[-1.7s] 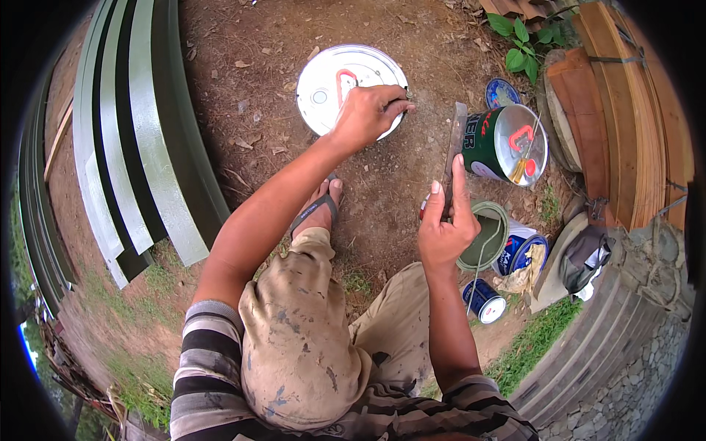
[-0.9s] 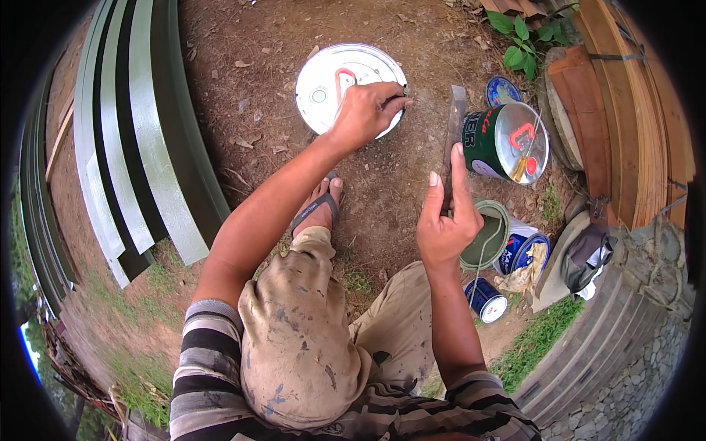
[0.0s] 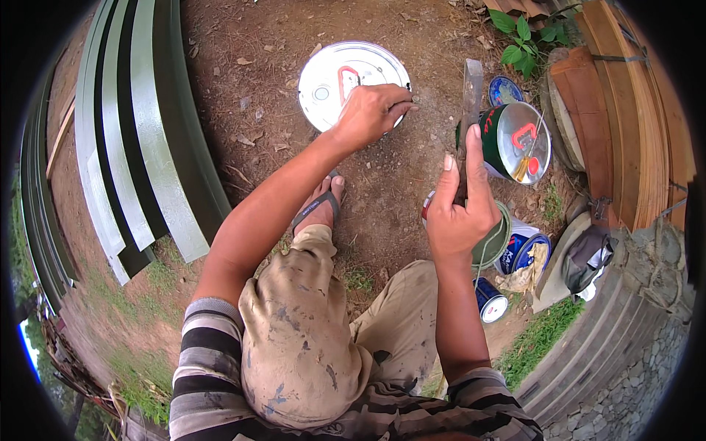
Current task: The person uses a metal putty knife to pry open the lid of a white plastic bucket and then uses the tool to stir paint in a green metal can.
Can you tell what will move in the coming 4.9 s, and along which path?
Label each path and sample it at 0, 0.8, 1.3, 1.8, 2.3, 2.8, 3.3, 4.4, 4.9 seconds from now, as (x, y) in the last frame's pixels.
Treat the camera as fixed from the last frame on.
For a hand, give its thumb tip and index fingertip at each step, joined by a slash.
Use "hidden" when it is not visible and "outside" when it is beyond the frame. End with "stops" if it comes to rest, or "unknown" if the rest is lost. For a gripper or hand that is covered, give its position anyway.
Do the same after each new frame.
flat metal putty knife: (469, 119) (467, 134) (446, 117) (446, 137) (463, 143) (473, 135) (466, 136) (475, 139) (444, 140)
right hand: (449, 158)/(471, 126) (446, 173)/(470, 141) (452, 160)/(471, 129) (437, 167)/(449, 135) (441, 181)/(462, 152) (450, 175)/(474, 144) (443, 179)/(467, 146) (447, 167)/(465, 136) (437, 176)/(446, 141)

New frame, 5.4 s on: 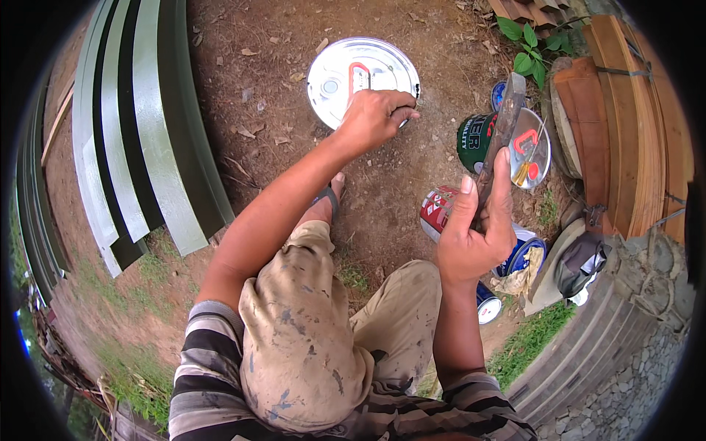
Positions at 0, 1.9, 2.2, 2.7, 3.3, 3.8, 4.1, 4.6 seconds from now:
flat metal putty knife: (500, 141) (480, 142) (494, 153) (514, 147) (434, 141) (473, 153) (478, 147) (495, 145)
left hand: (414, 112)/(410, 106) (410, 120)/(413, 114) (403, 105)/(403, 102) (410, 118)/(408, 113) (408, 120)/(410, 116) (409, 120)/(402, 114) (402, 120)/(402, 114) (398, 124)/(402, 120)
right hand: (466, 178)/(494, 150) (459, 179)/(484, 154) (458, 191)/(485, 163) (465, 194)/(497, 165) (449, 178)/(466, 146) (450, 189)/(475, 159) (451, 188)/(478, 157) (447, 177)/(472, 142)

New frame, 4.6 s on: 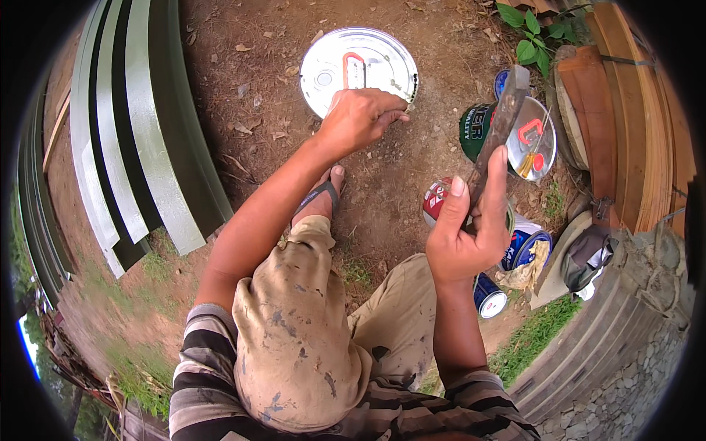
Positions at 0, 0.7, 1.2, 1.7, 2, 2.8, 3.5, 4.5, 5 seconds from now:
flat metal putty knife: (498, 136) (480, 133) (431, 132) (463, 154) (453, 152) (497, 168) (472, 157) (413, 142) (454, 137)
small thin metal chisel: (402, 110) (397, 109) (402, 113) (395, 109) (394, 111) (397, 116) (383, 96) (391, 117) (394, 115)
right hand: (446, 169)/(473, 132) (454, 177)/(481, 142) (434, 175)/(450, 138) (436, 195)/(462, 163) (431, 197)/(458, 164) (434, 177)/(459, 141) (437, 204)/(465, 175) (422, 188)/(441, 153) (433, 182)/(456, 147)

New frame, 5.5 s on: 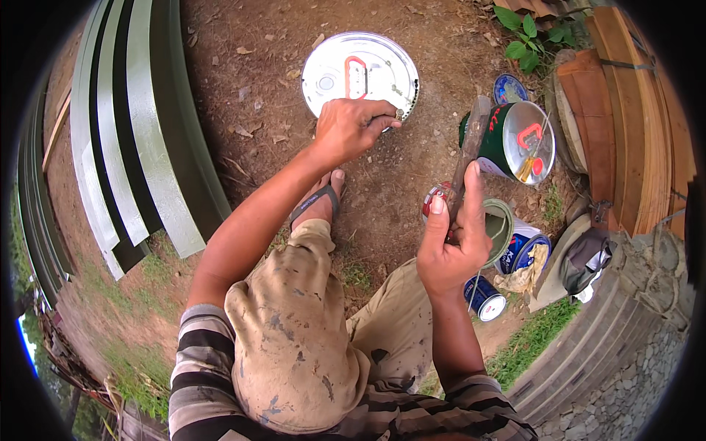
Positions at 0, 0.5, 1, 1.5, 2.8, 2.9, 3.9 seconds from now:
green can with shiny white lid and red handle: (360, 80) (360, 80) (360, 80) (360, 80) (400, 77) (393, 73) (347, 133)
flat metal putty knife: (470, 152) (486, 143) (499, 143) (423, 136) (462, 145) (458, 138) (417, 92)
small thin metal chisel: (394, 116) (395, 116) (397, 114) (399, 119) (360, 45) (353, 45) (304, 159)
left hand: (394, 121)/(393, 116) (396, 122)/(394, 116) (395, 121)/(393, 117) (394, 124)/(394, 118) (366, 43)/(356, 44) (359, 43)/(353, 47) (317, 154)/(305, 167)
right hand: (437, 200)/(468, 165) (440, 196)/(478, 160) (440, 200)/(476, 165) (425, 181)/(441, 144) (442, 173)/(458, 157) (444, 154)/(449, 143) (411, 109)/(414, 107)

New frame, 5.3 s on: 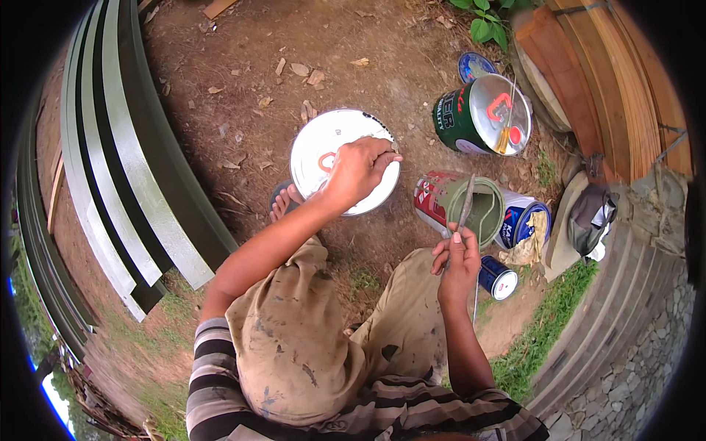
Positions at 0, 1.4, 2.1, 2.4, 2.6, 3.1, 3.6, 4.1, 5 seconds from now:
flat metal putty knife: (464, 214) (414, 184) (446, 199) (449, 210) (450, 210) (456, 200) (436, 188) (459, 197) (462, 178)
small thin metal chisel: (392, 150) (396, 155) (401, 164) (394, 155) (396, 156) (402, 159) (399, 163) (392, 151) (389, 147)
left hand: (398, 156)/(387, 154) (397, 170)/(393, 168) (400, 177)/(403, 170) (402, 161)/(393, 155) (403, 163)/(393, 158) (402, 163)/(398, 162) (398, 162)/(397, 159) (402, 153)/(393, 151) (398, 154)/(392, 150)
right hand: (456, 234)/(450, 225) (423, 224)/(430, 188) (432, 235)/(450, 206) (435, 246)/(453, 217) (434, 246)/(454, 215) (432, 222)/(449, 186) (432, 226)/(440, 190) (444, 235)/(465, 201) (442, 218)/(459, 182)

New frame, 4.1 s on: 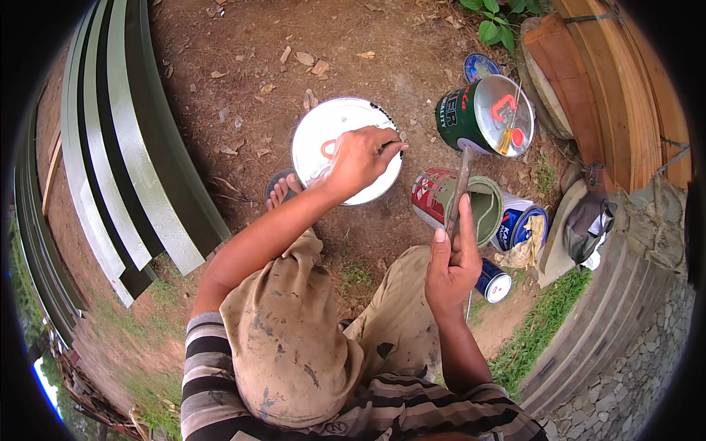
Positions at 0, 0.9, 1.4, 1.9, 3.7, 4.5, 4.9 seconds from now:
flat metal putty knife: (460, 193) (464, 173) (461, 166) (442, 159) (491, 164) (481, 162) (507, 165)
right hand: (443, 231)/(466, 198) (442, 212)/(461, 177) (442, 209)/(462, 173) (433, 195)/(450, 160) (451, 214)/(482, 178) (447, 210)/(474, 173) (456, 212)/(493, 175)

